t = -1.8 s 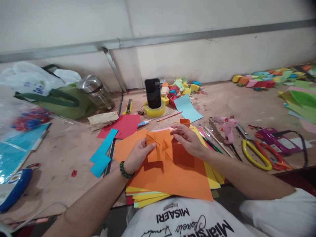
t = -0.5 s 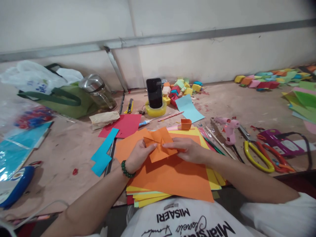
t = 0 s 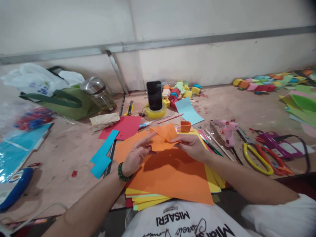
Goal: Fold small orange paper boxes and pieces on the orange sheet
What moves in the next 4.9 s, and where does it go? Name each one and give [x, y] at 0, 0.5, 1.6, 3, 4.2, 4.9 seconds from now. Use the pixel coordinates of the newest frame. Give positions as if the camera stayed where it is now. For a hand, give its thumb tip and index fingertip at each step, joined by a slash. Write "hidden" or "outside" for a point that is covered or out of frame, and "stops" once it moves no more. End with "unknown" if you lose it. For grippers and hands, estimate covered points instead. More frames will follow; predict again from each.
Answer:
creased orange origami paper: [164, 138] [164, 140] [163, 143] [164, 146] [168, 154] [168, 154]
left hand: [153, 150]/[156, 132] [164, 151]/[165, 151] [165, 148]/[165, 146] [163, 147]/[163, 154] [160, 148]/[157, 148] [151, 140]/[150, 143]
right hand: [173, 144]/[169, 144] [170, 148]/[168, 147] [167, 151]/[167, 141] [168, 150]/[175, 147] [171, 152]/[168, 145] [170, 153]/[174, 150]

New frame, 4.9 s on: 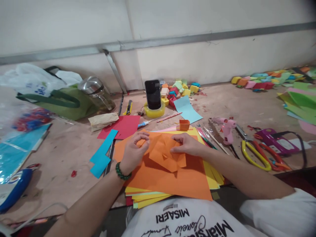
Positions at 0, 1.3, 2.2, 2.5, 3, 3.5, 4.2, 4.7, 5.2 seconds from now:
creased orange origami paper: [167, 152] [167, 163] [163, 160] [164, 162] [167, 167] [166, 169] [169, 162] [170, 163] [162, 148]
left hand: [150, 139]/[149, 142] [161, 158]/[158, 158] [156, 152]/[159, 157] [161, 151]/[166, 155] [162, 154]/[168, 156] [163, 164]/[164, 163] [162, 158]/[163, 158] [164, 157]/[165, 156] [154, 146]/[153, 146]
right hand: [169, 152]/[173, 149] [169, 153]/[170, 150] [171, 148]/[164, 150] [173, 148]/[165, 152] [170, 151]/[165, 139] [168, 156]/[162, 146] [167, 155]/[162, 141] [166, 153]/[163, 143] [169, 147]/[170, 145]

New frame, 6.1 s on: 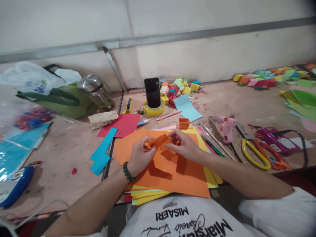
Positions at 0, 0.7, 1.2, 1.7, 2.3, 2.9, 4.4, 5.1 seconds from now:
creased orange origami paper: [161, 147] [167, 151] [163, 147] [165, 152] [166, 156] [169, 159] [169, 169] [168, 167]
left hand: [154, 146]/[156, 144] [157, 147]/[155, 149] [156, 146]/[154, 147] [156, 148]/[156, 148] [156, 151]/[158, 150] [158, 150]/[160, 151] [162, 154]/[162, 161] [159, 152]/[159, 157]
right hand: [165, 145]/[170, 142] [168, 145]/[166, 137] [169, 145]/[175, 147] [167, 145]/[165, 145] [169, 145]/[164, 143] [167, 148]/[166, 143] [163, 154]/[167, 154] [168, 141]/[169, 147]

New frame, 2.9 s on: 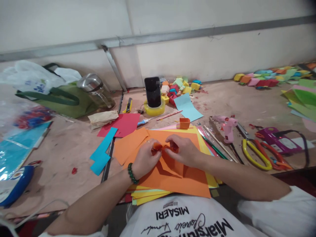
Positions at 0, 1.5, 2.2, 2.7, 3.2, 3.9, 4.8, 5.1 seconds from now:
creased orange origami paper: [169, 159] [170, 169] [168, 167] [167, 167] [169, 168] [167, 167] [166, 170] [166, 170]
left hand: [158, 150]/[160, 150] [163, 154]/[162, 161] [159, 152]/[160, 157] [158, 154]/[165, 153] [161, 153]/[165, 158] [167, 165]/[168, 137] [167, 168]/[169, 139] [167, 169]/[171, 141]
right hand: [167, 148]/[166, 143] [163, 154]/[167, 154] [169, 140]/[170, 147] [164, 152]/[166, 153] [165, 152]/[165, 153] [166, 149]/[166, 151] [167, 151]/[163, 152] [167, 150]/[165, 154]

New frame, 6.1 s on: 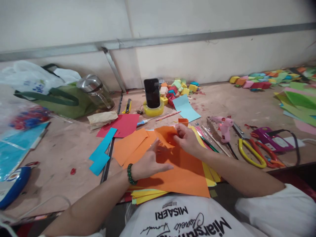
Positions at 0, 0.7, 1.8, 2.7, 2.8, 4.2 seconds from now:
creased orange origami paper: [166, 136] [163, 146] stops
left hand: [174, 166]/[167, 138] [156, 156]/[157, 160] [152, 149]/[160, 144] [153, 151]/[157, 154] stops
right hand: [172, 136]/[174, 134] [166, 146]/[166, 130] [175, 147]/[168, 149] [168, 145]/[167, 144] [167, 146]/[166, 146] [176, 146]/[171, 150]

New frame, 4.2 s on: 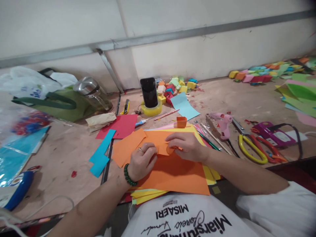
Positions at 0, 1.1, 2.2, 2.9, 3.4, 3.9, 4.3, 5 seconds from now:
creased orange origami paper: [162, 145] [163, 154] [161, 158] [163, 145] [164, 147] [166, 149] stops
left hand: [153, 152]/[157, 154] [156, 157]/[159, 161] [155, 159]/[157, 157] [146, 153]/[159, 142] [152, 157]/[152, 158] [154, 155]/[154, 161] [154, 157]/[155, 161] [154, 157]/[158, 161]
right hand: [175, 146]/[169, 149] [173, 154]/[172, 161] [166, 155]/[166, 159] [171, 147]/[166, 134] [176, 143]/[169, 145] [174, 144]/[170, 143] [174, 145]/[169, 145] [174, 142]/[174, 141]

